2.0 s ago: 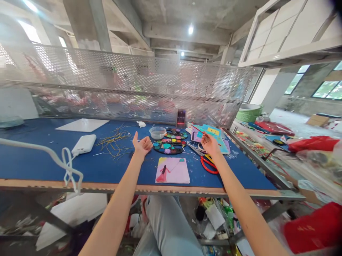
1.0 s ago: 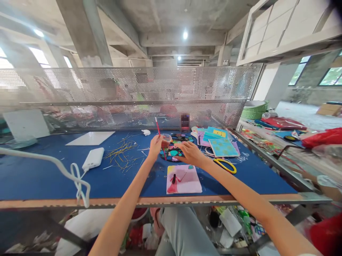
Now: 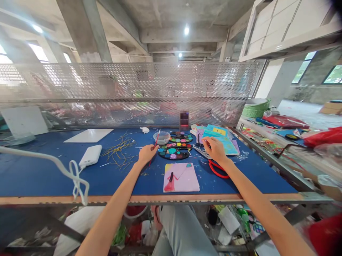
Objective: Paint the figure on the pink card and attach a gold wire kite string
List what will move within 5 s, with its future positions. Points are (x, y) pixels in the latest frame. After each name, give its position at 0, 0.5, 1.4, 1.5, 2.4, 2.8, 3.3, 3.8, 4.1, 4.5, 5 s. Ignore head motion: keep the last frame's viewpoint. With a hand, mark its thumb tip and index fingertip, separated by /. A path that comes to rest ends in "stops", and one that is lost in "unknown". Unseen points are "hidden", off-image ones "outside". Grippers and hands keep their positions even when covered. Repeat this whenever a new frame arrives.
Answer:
red paintbrush: (157, 140) (156, 143) (153, 150) stops
left hand: (158, 146)/(154, 152) (157, 145)/(155, 152) (142, 140)/(146, 142) (139, 143)/(145, 142) (136, 147)/(136, 149) (138, 150)/(141, 151) (141, 149)/(144, 151) (141, 149)/(144, 152) (141, 149)/(144, 152) (136, 149)/(140, 150) (134, 149)/(140, 148)
right hand: (203, 141)/(201, 142) (203, 141)/(202, 142) (215, 136)/(211, 140) (219, 135)/(214, 137) (241, 134)/(247, 126) (242, 133)/(243, 131) (235, 138)/(236, 145) (229, 140)/(230, 147) (229, 136)/(228, 146) (234, 134)/(231, 144) (231, 137)/(230, 146)

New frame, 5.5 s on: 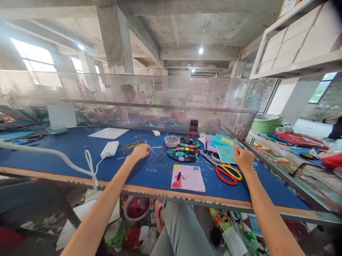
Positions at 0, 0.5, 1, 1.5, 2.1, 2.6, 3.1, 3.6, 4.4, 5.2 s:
short gold wire: hidden hidden hidden hidden hidden (148, 133) (187, 148) (186, 152) (189, 170) (188, 174)
left hand: (148, 152)/(150, 151) (157, 157)/(156, 154) (168, 157)/(168, 159) (155, 150)/(157, 150) (147, 155)/(145, 154) (146, 139)/(148, 135) (186, 144)/(182, 144) (181, 148)/(177, 149) (184, 172)/(183, 175) (180, 180)/(185, 180)
right hand: (235, 147)/(235, 156) (233, 147)/(233, 156) (208, 145)/(209, 155) (190, 160)/(188, 160) (201, 156)/(201, 159) (199, 155)/(200, 159) (193, 144)/(187, 152) (189, 154)/(189, 155) (193, 169)/(193, 170) (192, 177)/(190, 180)

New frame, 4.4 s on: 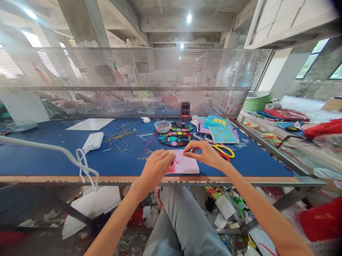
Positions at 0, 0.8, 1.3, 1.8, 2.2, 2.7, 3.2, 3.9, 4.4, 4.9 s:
left hand: (174, 159)/(174, 162) (172, 166)/(177, 166) (177, 165)/(183, 164) (177, 161)/(180, 164) (180, 159)/(181, 159) (181, 161)/(183, 161) (170, 140)/(175, 139) (171, 138)/(173, 137) stops
right hand: (184, 154)/(185, 155) (184, 162)/(183, 165) (190, 162)/(187, 161) (192, 159)/(186, 160) (194, 159)/(185, 156) (192, 160)/(185, 158) (187, 117)/(187, 117) (182, 113)/(186, 112) (179, 113)/(190, 111) (177, 113)/(188, 111)

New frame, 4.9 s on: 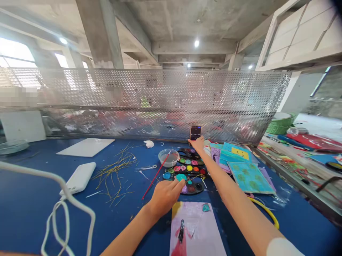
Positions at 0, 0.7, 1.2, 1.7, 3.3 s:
white power bank: (79, 178) (79, 178) (79, 178) (80, 171) (76, 170)
white charging cable: (68, 198) (68, 198) (68, 198) outside (50, 199)
left hand: (182, 185)/(185, 183) (188, 185)/(190, 182) (131, 176)/(130, 165) (83, 163)/(86, 177) (86, 171)/(71, 171)
right hand: (188, 137)/(200, 134) (236, 193)/(226, 186) (247, 168)/(237, 176) (255, 173)/(242, 181) (250, 175)/(237, 184)

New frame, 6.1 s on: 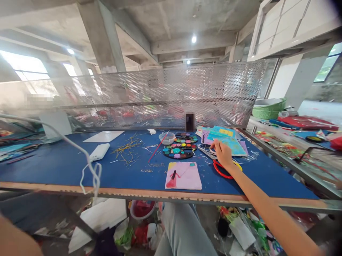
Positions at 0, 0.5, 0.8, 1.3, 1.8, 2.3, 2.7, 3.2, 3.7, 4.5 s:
short gold wire: hidden hidden hidden hidden (190, 155) (192, 161) (186, 166) (176, 167) (177, 170) (176, 167)
right hand: (216, 140)/(211, 150) (214, 142)/(211, 151) (217, 139)/(212, 149) (215, 135)/(211, 146) (201, 148)/(200, 152) (197, 155)/(196, 158) (188, 155)/(191, 161) (178, 160)/(180, 164) (180, 165)/(182, 168) (181, 168)/(180, 165)

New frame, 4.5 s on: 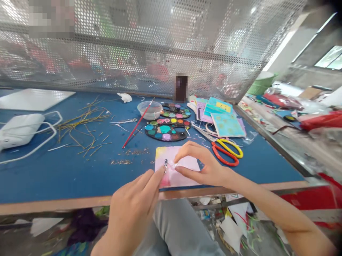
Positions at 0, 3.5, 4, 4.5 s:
red and yellow scissors: (220, 146) hidden hidden (305, 215)
short gold wire: (171, 166) (305, 158) (283, 167) (257, 147)
left hand: (157, 184)/(165, 173) (306, 155)/(283, 161) (273, 173)/(265, 180) (249, 152)/(239, 158)

